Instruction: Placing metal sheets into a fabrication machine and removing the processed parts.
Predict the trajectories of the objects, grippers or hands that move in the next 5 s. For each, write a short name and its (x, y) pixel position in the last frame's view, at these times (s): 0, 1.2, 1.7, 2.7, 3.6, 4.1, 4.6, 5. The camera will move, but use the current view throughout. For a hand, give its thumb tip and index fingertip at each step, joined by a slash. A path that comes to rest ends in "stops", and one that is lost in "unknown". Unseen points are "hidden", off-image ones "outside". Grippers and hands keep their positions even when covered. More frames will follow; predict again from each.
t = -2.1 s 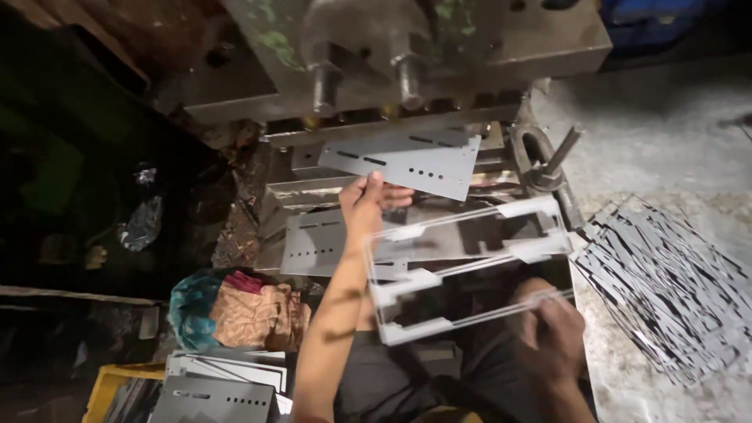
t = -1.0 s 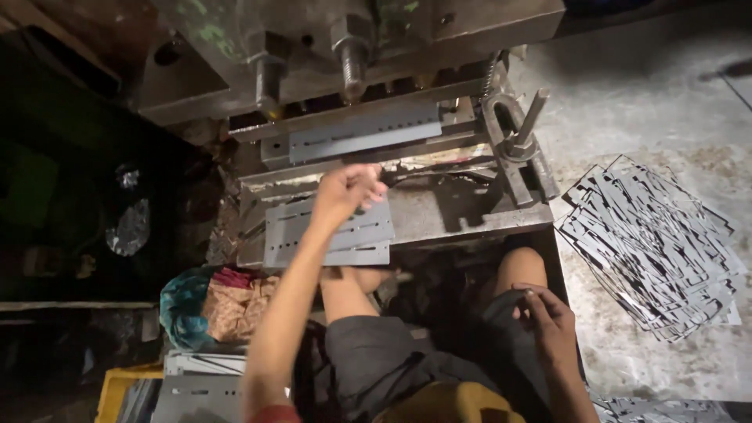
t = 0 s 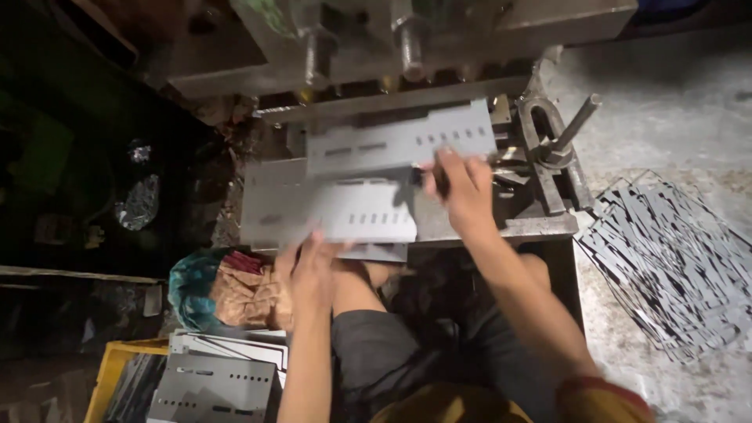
gray perforated metal sheet: (402, 143) (407, 267) (368, 136) (401, 128) hidden hidden hidden hidden
gray perforated metal sheet: (329, 204) (393, 131) (444, 235) (381, 234) (404, 131) (403, 130) (647, 267) hidden
gray perforated metal sheet: hidden (326, 211) (326, 211) (326, 211) (352, 207) (328, 227) (381, 126) (364, 229)
left hand: (320, 236)/(323, 222) (369, 276)/(382, 249) (357, 163)/(371, 149) (346, 249)/(349, 222) (364, 246)/(360, 184) (304, 249)/(315, 240) (349, 146)/(366, 143) (332, 259)/(348, 243)
right hand: (448, 150)/(431, 172) (444, 174)/(432, 169) (504, 249)/(492, 261) (449, 129)/(432, 139) (563, 293)/(543, 294) (451, 128)/(431, 137) (724, 339)/(674, 344) (620, 284)/(589, 284)

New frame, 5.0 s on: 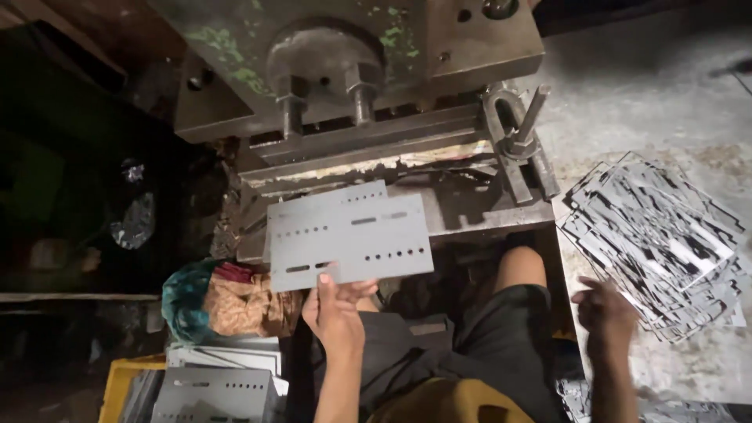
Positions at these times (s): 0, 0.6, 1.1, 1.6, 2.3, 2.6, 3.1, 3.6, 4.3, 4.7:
gray perforated metal sheet: (350, 243) (370, 133) (370, 142) (370, 142) (445, 302) (456, 295) (386, 279) (362, 136) (362, 136) (408, 162)
gray perforated metal sheet: (335, 195) (335, 195) (334, 224) (279, 221) (363, 137) (368, 131) (368, 131) (414, 251) (418, 298) (352, 183)
left hand: (321, 275)/(336, 258) (346, 144)/(370, 150) (343, 265)/(344, 205) (266, 249)/(266, 239) (358, 145)/(376, 155) (431, 255)/(451, 249) (361, 291)/(372, 257) (336, 160)/(345, 139) (392, 302)/(414, 278) (322, 213)/(327, 188)
right hand: (610, 279)/(581, 281) (540, 288)/(519, 289) (520, 286)/(501, 288) (446, 250)/(436, 252) (511, 305)/(496, 316) (519, 281)/(497, 293) (434, 193)/(424, 189) (483, 253)/(470, 273) (440, 227)/(443, 238) (462, 188)/(454, 203)

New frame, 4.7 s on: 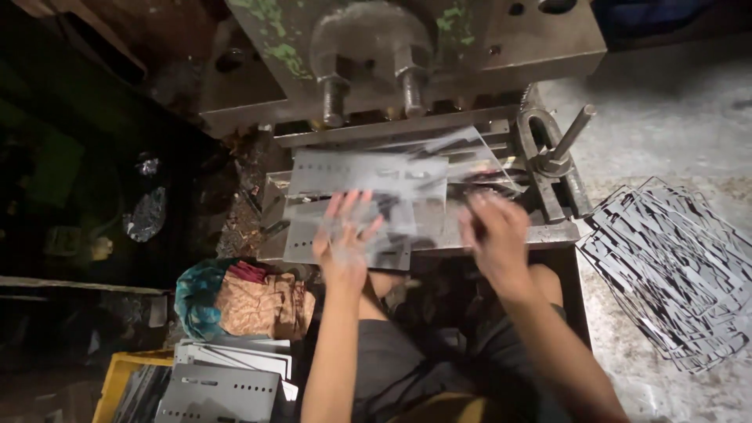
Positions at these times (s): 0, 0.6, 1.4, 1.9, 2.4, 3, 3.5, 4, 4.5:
gray perforated metal sheet: (369, 188) (379, 150) (388, 148) (388, 148) (388, 148) (388, 148) (388, 148) (390, 149) (576, 293)
gray perforated metal sheet: (350, 233) (350, 233) (350, 233) (350, 233) (347, 228) (347, 221) (344, 236) (335, 239) (398, 152)
left hand: (336, 217)/(341, 192) (358, 181)/(371, 179) (372, 168)/(387, 161) (396, 196)/(400, 198) (353, 248)/(359, 219) (355, 249)/(356, 211) (338, 248)/(339, 235) (311, 266)/(307, 259) (364, 165)/(371, 164)
right hand: (476, 198)/(468, 212) (751, 345)/(733, 345) (550, 294)/(546, 286) (543, 297)/(537, 290) (514, 302)/(508, 297) (491, 305)/(485, 300) (464, 297)/(456, 294) (436, 145)/(416, 155) (660, 347)/(631, 349)

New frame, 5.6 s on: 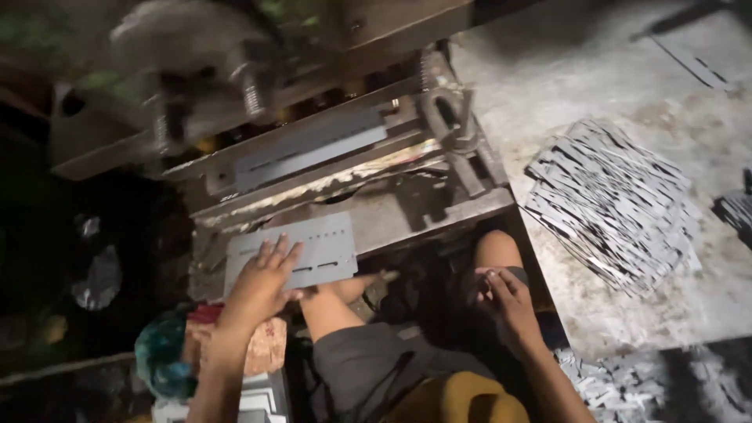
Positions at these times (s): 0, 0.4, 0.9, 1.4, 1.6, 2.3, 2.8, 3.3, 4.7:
gray perforated metal sheet: (311, 153) (311, 153) (371, 222) (420, 319) (421, 313) (319, 143) (336, 149) (333, 154) hidden
gray perforated metal sheet: (291, 255) (294, 282) (313, 180) (299, 173) (299, 173) (379, 257) (429, 294) (336, 250) (361, 140)
gray perforated metal sheet: hidden (291, 250) (291, 250) (291, 250) (291, 250) (291, 250) (291, 250) (291, 250) (307, 250)
left hand: (300, 295)/(300, 241) (280, 317)/(280, 307) (298, 224)/(298, 218) (392, 273)/(407, 271) (385, 296)/(410, 273) (302, 175)/(320, 161) (401, 268)/(425, 258) (294, 276)/(290, 249) (288, 281)/(294, 267)
right hand: (492, 274)/(478, 274) (415, 236)/(406, 231) (443, 218)/(440, 245) (473, 300)/(461, 314) (457, 262)/(449, 281) (449, 257)/(437, 274) (477, 278)/(465, 287) (388, 136)/(372, 148) (402, 136)/(391, 138)

